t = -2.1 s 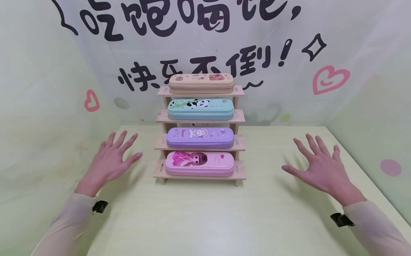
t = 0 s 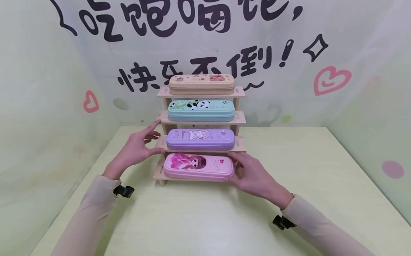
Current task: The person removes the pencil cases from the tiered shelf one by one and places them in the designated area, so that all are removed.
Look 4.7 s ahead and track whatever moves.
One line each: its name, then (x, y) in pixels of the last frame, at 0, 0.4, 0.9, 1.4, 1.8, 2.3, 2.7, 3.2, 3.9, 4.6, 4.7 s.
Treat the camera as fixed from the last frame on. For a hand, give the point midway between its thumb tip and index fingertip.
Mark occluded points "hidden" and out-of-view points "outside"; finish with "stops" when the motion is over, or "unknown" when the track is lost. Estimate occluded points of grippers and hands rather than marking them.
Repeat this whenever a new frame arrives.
pink pencil case with girl picture: (198, 165) (199, 165) (201, 168) (202, 168) (203, 170) (212, 171) (231, 171) (253, 170) (281, 167) (293, 153) (293, 152)
right hand: (225, 167) (222, 169) (225, 169) (225, 169) (226, 169) (236, 171) (255, 171) (279, 169) (311, 168) (321, 154) (320, 153)

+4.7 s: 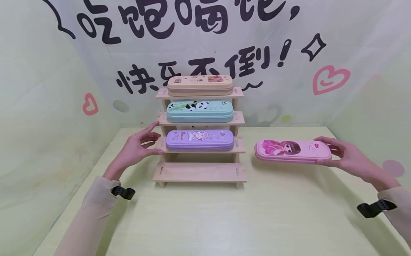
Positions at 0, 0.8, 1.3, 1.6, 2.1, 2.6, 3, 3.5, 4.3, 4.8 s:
pink pencil case with girl picture: (293, 151) (288, 139) (283, 139) stops
right hand: (320, 152) (311, 139) (303, 137) (302, 136) (303, 137) (303, 138) (302, 137) (303, 137) (289, 148) (273, 150)

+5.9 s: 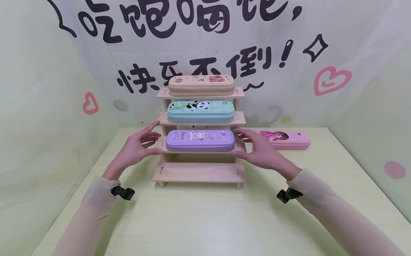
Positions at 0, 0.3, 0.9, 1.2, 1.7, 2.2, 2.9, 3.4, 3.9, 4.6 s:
purple pencil case with bunny picture: (200, 140) (200, 140) (200, 140) (200, 140) (203, 141) (205, 143) (210, 145) (223, 147) (241, 148) (267, 149)
right hand: (234, 142) (231, 141) (225, 140) (224, 140) (226, 141) (228, 143) (234, 145) (248, 147) (265, 148) (296, 150)

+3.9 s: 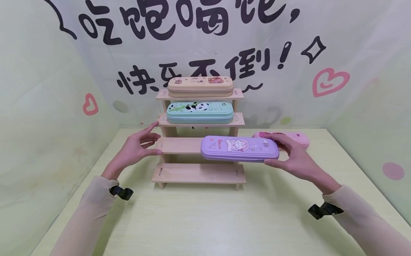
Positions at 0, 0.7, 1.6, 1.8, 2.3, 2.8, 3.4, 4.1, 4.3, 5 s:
purple pencil case with bunny picture: (240, 149) (265, 150) (296, 154) (296, 156) (294, 157) (290, 156) (287, 156) (286, 155) (286, 155) (283, 156)
right hand: (264, 149) (295, 151) (323, 157) (323, 159) (319, 158) (315, 156) (312, 156) (311, 156) (311, 155) (317, 154)

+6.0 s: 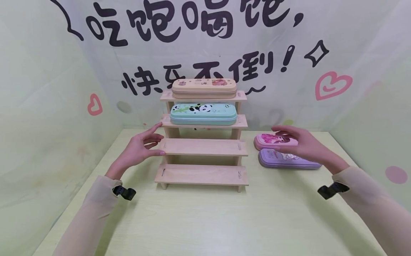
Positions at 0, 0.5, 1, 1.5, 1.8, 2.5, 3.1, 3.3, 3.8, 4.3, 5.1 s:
mint green panda pencil case: (204, 114) (204, 114) (204, 114) (203, 113) (203, 114) (204, 115) (206, 116) (207, 117) (208, 117) (211, 116) (224, 127)
right hand: (275, 139) (250, 125) (238, 117) (231, 115) (230, 114) (227, 114) (228, 115) (230, 115) (231, 115) (236, 115) (250, 126)

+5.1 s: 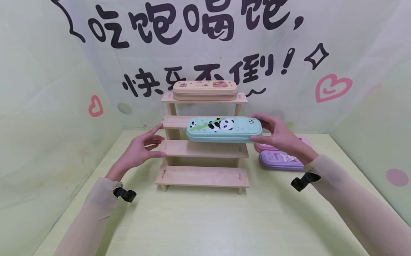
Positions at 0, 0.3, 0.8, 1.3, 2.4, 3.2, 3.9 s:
mint green panda pencil case: (224, 129) (231, 133) (247, 142) (266, 152) (302, 172) (302, 180) (302, 179)
right hand: (251, 128) (259, 132) (275, 142) (294, 153) (333, 176) (331, 181) (329, 179)

